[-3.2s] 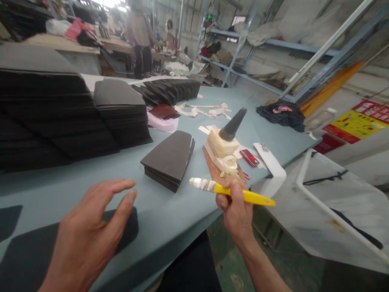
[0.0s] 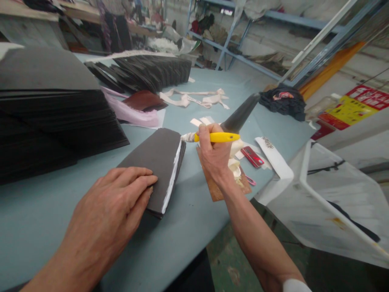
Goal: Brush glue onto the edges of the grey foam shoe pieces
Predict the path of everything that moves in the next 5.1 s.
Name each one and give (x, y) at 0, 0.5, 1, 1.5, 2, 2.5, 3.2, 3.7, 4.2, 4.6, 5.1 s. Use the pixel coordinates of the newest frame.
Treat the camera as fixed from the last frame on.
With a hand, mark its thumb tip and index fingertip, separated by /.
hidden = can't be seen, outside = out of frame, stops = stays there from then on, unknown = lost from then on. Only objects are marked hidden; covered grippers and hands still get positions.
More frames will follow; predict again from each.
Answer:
yellow-handled glue brush: (210, 137) (210, 136) (211, 138) (211, 135) (207, 137) (222, 159) (149, 159) (107, 173) (118, 174) (120, 171) (119, 164)
left hand: (152, 191)/(156, 182) (153, 191)/(158, 181) (151, 190)/(157, 181) (151, 190)/(156, 182) (151, 189)/(158, 181) (150, 188)/(158, 180) (158, 200)/(156, 180) (169, 202)/(160, 180) (165, 204)/(165, 184) (164, 202)/(159, 180) (161, 203)/(159, 183)
right hand: (202, 124)/(201, 139) (200, 124)/(200, 139) (200, 124)/(200, 140) (200, 122)/(200, 138) (198, 123)/(198, 140) (213, 140)/(210, 160) (119, 139)/(142, 161) (64, 161)/(108, 176) (90, 162)/(110, 181) (90, 160)/(114, 177) (88, 154)/(112, 173)

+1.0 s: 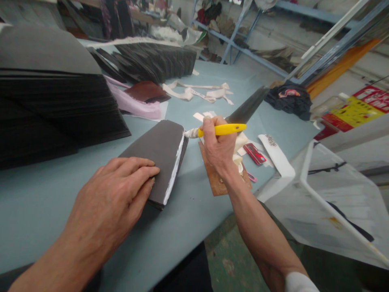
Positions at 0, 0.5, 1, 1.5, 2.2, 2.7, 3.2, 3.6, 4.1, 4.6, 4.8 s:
yellow-handled glue brush: (215, 131) (216, 128) (211, 130) (227, 152) (153, 147) (109, 159) (120, 161) (122, 159) (121, 152) (146, 128) (140, 132)
left hand: (153, 181)/(158, 173) (152, 181)/(158, 173) (153, 179)/(159, 173) (152, 179)/(159, 172) (159, 191)/(158, 171) (170, 194)/(162, 171) (166, 196)/(166, 176) (165, 193)/(161, 171) (163, 195)/(161, 175) (160, 195)/(158, 172) (160, 196)/(158, 172)
right hand: (205, 116)/(204, 133) (206, 113)/(204, 131) (203, 114)/(201, 133) (219, 132)/(215, 153) (122, 123)/(145, 150) (64, 145)/(110, 164) (91, 148)/(112, 169) (91, 145)/(116, 165) (89, 139)/(114, 161) (119, 116)/(140, 135) (112, 119)/(134, 141)

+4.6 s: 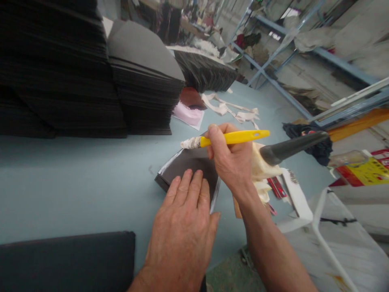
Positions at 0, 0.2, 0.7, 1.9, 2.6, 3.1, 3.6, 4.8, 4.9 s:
yellow-handled glue brush: (224, 140) (220, 142) (220, 145) (234, 125) (242, 126) (241, 127) (239, 126) (244, 120) (239, 122)
left hand: (213, 204)/(205, 179) (214, 205)/(206, 179) (215, 207)/(206, 178) (209, 212)/(205, 180) (207, 216)/(203, 180) (209, 218)/(204, 180) (208, 216)/(204, 178) (208, 218)/(203, 180) (209, 220)/(204, 180)
right hand: (206, 122)/(210, 142) (203, 124)/(206, 147) (204, 127)/(206, 148) (224, 110)/(222, 129) (231, 111)/(228, 129) (230, 113)/(227, 131) (229, 111)/(227, 130) (233, 107)/(231, 123) (231, 108)/(229, 125)

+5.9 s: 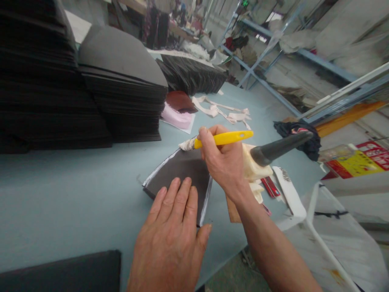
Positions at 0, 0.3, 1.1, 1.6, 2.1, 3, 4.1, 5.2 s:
yellow-handled glue brush: (216, 140) (211, 146) (202, 203) (306, 230) (283, 249) (271, 248) hidden hidden
grey tapered foam shoe piece: (182, 174) (182, 174) (182, 174) (182, 174) (182, 174) (196, 163) hidden hidden
left hand: (204, 219)/(194, 188) (206, 218)/(194, 187) (199, 216)/(201, 189) (192, 232)/(195, 189) (194, 216)/(188, 186) (185, 198)/(185, 183) unknown
right hand: (199, 127)/(203, 146) (192, 132)/(198, 152) (167, 179)/(177, 204) (306, 212)/(276, 215) (284, 234)/(263, 237) (277, 233)/(252, 236) unknown

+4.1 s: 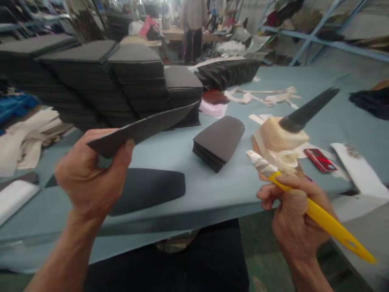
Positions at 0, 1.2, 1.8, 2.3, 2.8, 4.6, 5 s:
yellow-handled glue brush: (304, 203) (214, 203) (235, 204) (245, 196) (232, 189) (194, 169) (199, 172)
grey tapered foam shoe piece: (143, 129) (122, 200) (138, 212) (143, 201) (146, 192) (149, 172) (156, 178)
left hand: (129, 142)/(125, 137) (101, 212)/(102, 206) (111, 234)/(115, 218) unknown
right hand: (289, 187)/(274, 182) (202, 193)/(197, 192) (221, 193)/(215, 192) (224, 190)/(225, 194) (208, 188)/(216, 192) (181, 175)/(186, 175) (183, 180)/(190, 179)

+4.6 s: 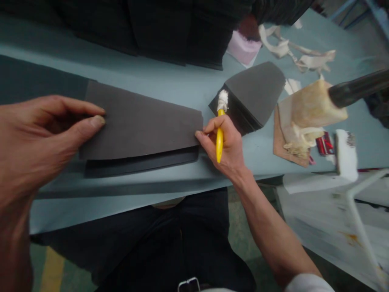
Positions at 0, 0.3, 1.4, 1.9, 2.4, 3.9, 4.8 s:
yellow-handled glue brush: (221, 127) (226, 133) (215, 139) (215, 138) (214, 138) (214, 140) (213, 142)
grey tapered foam shoe piece: (141, 123) (152, 132) (145, 141) (144, 141) (144, 141) (144, 141) (147, 143)
right hand: (198, 134)/(206, 135) (200, 141)/(210, 141) (191, 147)/(200, 147) (191, 147)/(200, 148) (192, 147)/(201, 148) (194, 153)/(198, 154) (192, 154)/(198, 154)

